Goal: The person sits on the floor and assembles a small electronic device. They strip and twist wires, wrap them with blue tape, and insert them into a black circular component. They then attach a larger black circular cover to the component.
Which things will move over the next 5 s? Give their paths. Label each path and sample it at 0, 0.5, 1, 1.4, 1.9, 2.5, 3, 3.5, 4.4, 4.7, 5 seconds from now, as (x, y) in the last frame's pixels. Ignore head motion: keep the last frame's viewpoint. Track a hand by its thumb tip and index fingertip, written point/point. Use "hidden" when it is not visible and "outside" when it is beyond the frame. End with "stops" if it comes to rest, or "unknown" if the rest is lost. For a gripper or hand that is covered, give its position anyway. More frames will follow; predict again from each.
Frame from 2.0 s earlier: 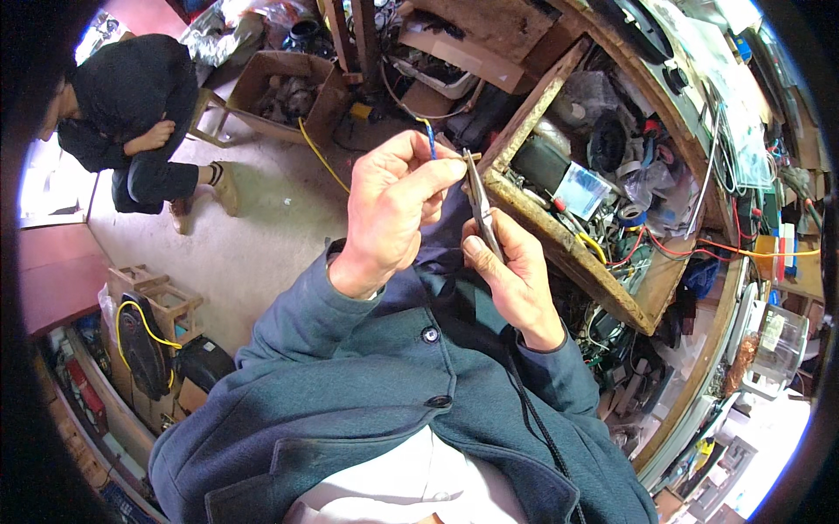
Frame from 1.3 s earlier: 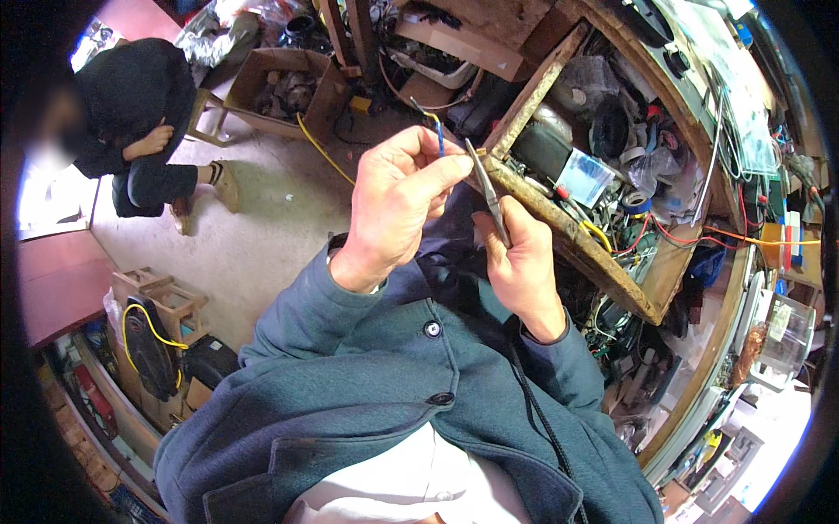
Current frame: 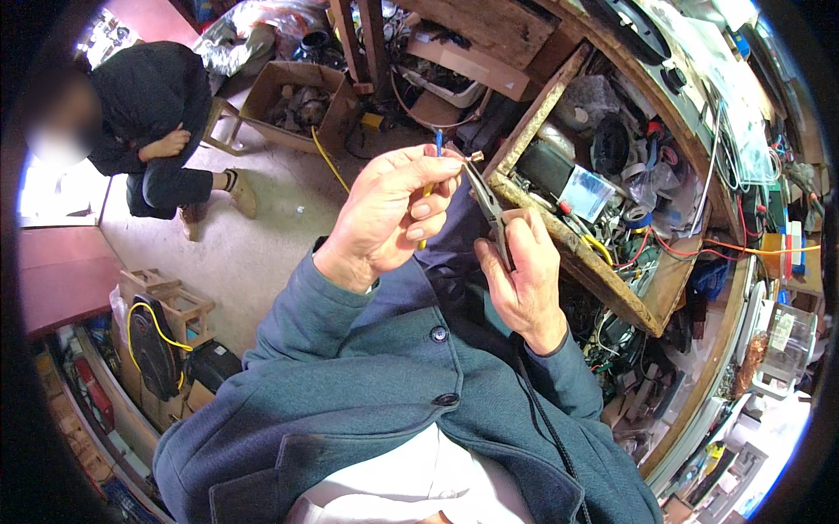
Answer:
needle-nose pliers: (489, 206) (497, 211) (495, 209) (496, 211) (496, 213) (488, 214) (487, 211) (488, 215) (493, 199) (501, 199) (493, 182)
yellow power cord with blue wire ends: (439, 144) (446, 153) (442, 149) (447, 152) (446, 150) (447, 150) (438, 145) (439, 147) (450, 145) (465, 149) (461, 136)
left hand: (446, 158)/(456, 165) (456, 169)/(452, 182) (453, 164)/(451, 177) (456, 170)/(457, 180) (465, 169)/(459, 176) (460, 167)/(458, 162) (458, 164)/(456, 161) (459, 166)/(456, 164) (470, 168)/(466, 177) (477, 170)/(478, 182) (473, 155)/(475, 162)
right hand: (483, 246)/(503, 240) (492, 241)/(509, 242) (491, 244)/(511, 242) (493, 245)/(512, 248) (488, 249)/(510, 252) (471, 268)/(491, 271) (475, 267)/(488, 261) (476, 256)/(489, 258) (481, 231)/(498, 228) (486, 212)/(503, 229) (482, 201)/(484, 192)

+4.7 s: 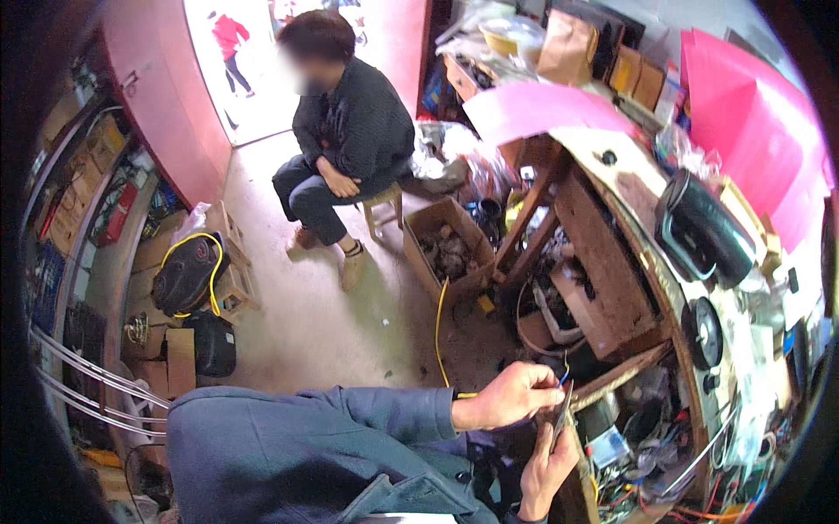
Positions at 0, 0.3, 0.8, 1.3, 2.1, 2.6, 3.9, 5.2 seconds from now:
needle-nose pliers: (561, 419) (564, 406) (563, 415) (550, 403) (545, 405) (548, 412) (636, 482) (634, 476)
yellow power cord with blue wire ends: (564, 377) (566, 368) (567, 379) (545, 364) (544, 371) (547, 378) (567, 365) (574, 414)
left hand: (562, 394)/(556, 401) (566, 384)/(563, 389) (565, 394)/(559, 401) (550, 379)/(547, 378) (548, 385)/(541, 386) (548, 393)/(545, 393) (568, 376)/(567, 386) (563, 420)/(581, 396)
right hand: (547, 422)/(548, 439) (550, 415)/(553, 410) (551, 415)/(552, 409) (532, 425)/(525, 420) (529, 418)/(538, 433) (531, 422)/(542, 435) (630, 483)/(631, 495) (578, 434)/(582, 439)

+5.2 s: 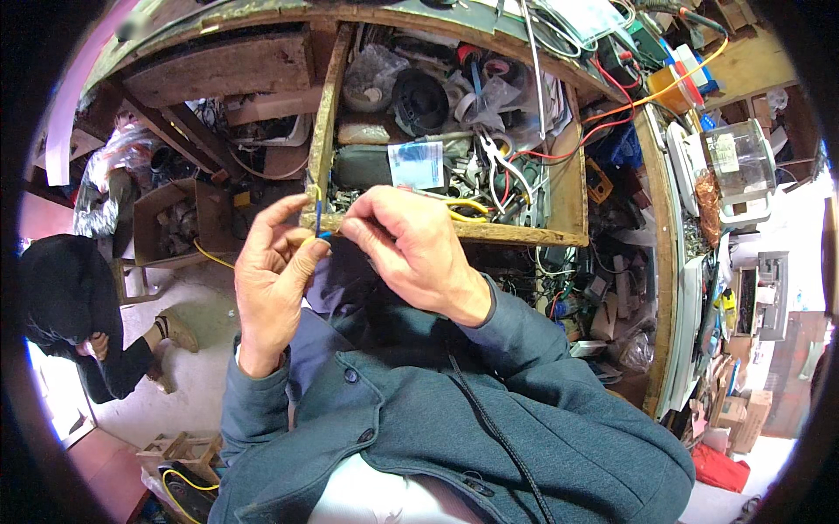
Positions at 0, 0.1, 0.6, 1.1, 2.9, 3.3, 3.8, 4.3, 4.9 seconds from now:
yellow power cord with blue wire ends: (319, 223) (323, 218) (300, 189) (290, 186) (304, 193) (291, 188) (303, 197) (318, 197) (291, 197)
roll of blue tape: hidden hidden hidden (515, 150) (334, 220) (338, 219) (331, 229) (328, 239) (305, 181)
left hand: (321, 241)/(305, 198) (322, 238)/(300, 195) (299, 205)/(307, 198) (295, 208)/(299, 203) (318, 205)/(323, 201) (300, 202)/(308, 189) (309, 216)/(318, 205) (322, 217)/(330, 212) (300, 218)/(301, 213)
right hand: (350, 229)/(362, 225) (358, 215)/(367, 213) (510, 143)/(499, 131) (518, 159)/(519, 148) (348, 245)/(361, 226) (354, 242)/(367, 233) (343, 253)/(356, 237) (347, 266)/(328, 251) (340, 207)/(325, 182)

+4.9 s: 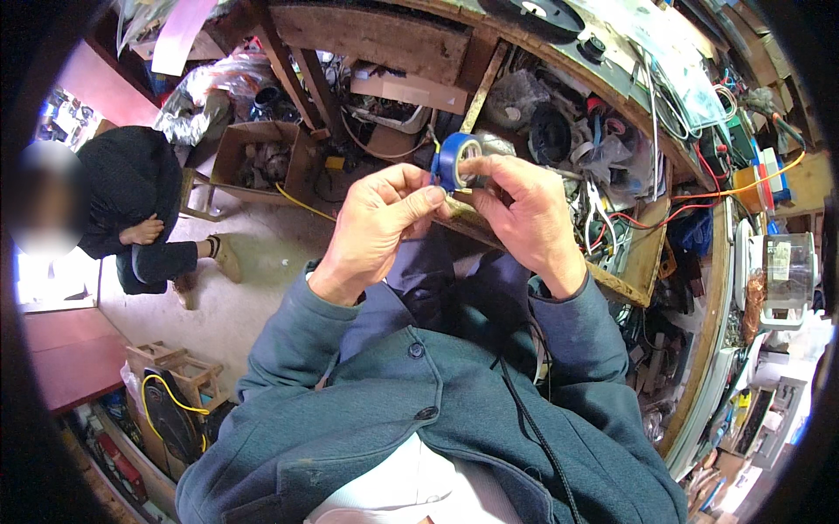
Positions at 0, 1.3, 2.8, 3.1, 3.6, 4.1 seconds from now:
yellow power cord with blue wire ends: (434, 170) (431, 166) (424, 167) (425, 157) (427, 163) (413, 164)
roll of blue tape: (458, 161) (456, 158) (442, 148) (452, 156) (464, 204) (436, 147)
right hand: (470, 196)/(467, 170) (473, 192)/(470, 167) (461, 193)/(454, 145) (464, 192)/(466, 176) (467, 210)/(465, 209) (456, 189)/(449, 150)

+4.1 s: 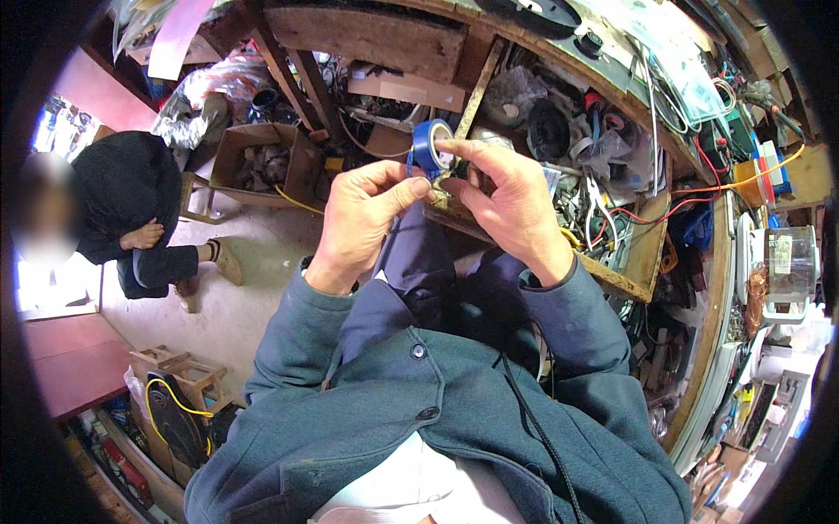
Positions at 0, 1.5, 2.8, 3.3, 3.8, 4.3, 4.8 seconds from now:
yellow power cord with blue wire ends: (410, 164) (398, 190) (428, 167) (425, 171) (356, 195) (391, 171) (395, 144)
roll of blue tape: (433, 147) (433, 172) (456, 176) (444, 183) (547, 178) (603, 179) (613, 191)
left hand: (423, 185)/(426, 180) (429, 187)/(431, 180) (423, 180)/(428, 161) (427, 188)/(425, 172) (352, 112)/(348, 111) (388, 123)/(398, 128) (403, 136)/(423, 136)
right hand: (454, 188)/(446, 149) (464, 170)/(440, 170) (437, 188)/(450, 157) (434, 191)/(444, 176) (391, 238)/(410, 233) (591, 184)/(600, 168) (472, 161)/(474, 141)

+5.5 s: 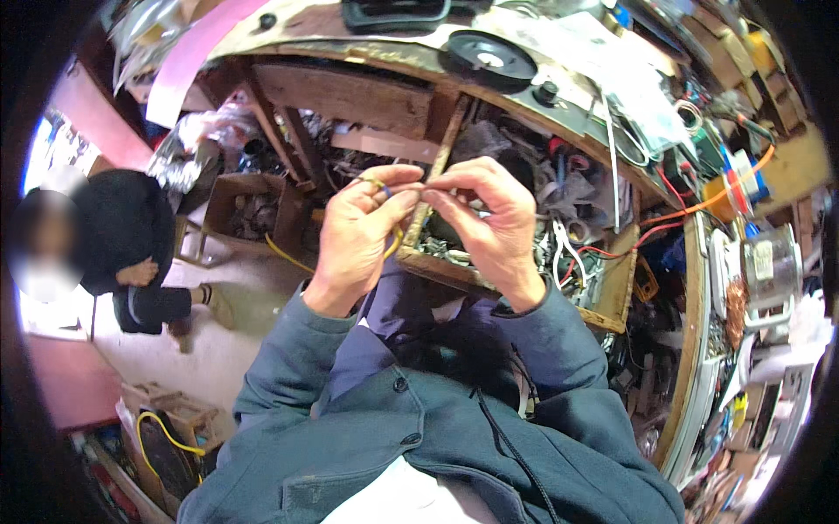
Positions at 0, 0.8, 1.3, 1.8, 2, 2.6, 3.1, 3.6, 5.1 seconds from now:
yellow power cord with blue wire ends: (388, 191) (388, 212) (388, 222) (376, 220) (382, 227) (379, 233) (376, 231) (382, 229) (535, 146)
left hand: (412, 192)/(413, 170) (413, 215)/(422, 200) (410, 224)/(419, 205) (404, 220)/(405, 187) (405, 229)/(408, 191) (397, 230)/(397, 220) (399, 229)/(398, 217) (394, 226)/(394, 214) (520, 112)/(543, 81)
right hand: (427, 197)/(434, 186) (430, 222)/(431, 209) (423, 228)/(425, 215) (423, 220)/(420, 213) (422, 219)/(415, 220) (412, 226)/(413, 225) (418, 219)/(413, 224) (408, 224)/(402, 215) (573, 123)/(562, 117)

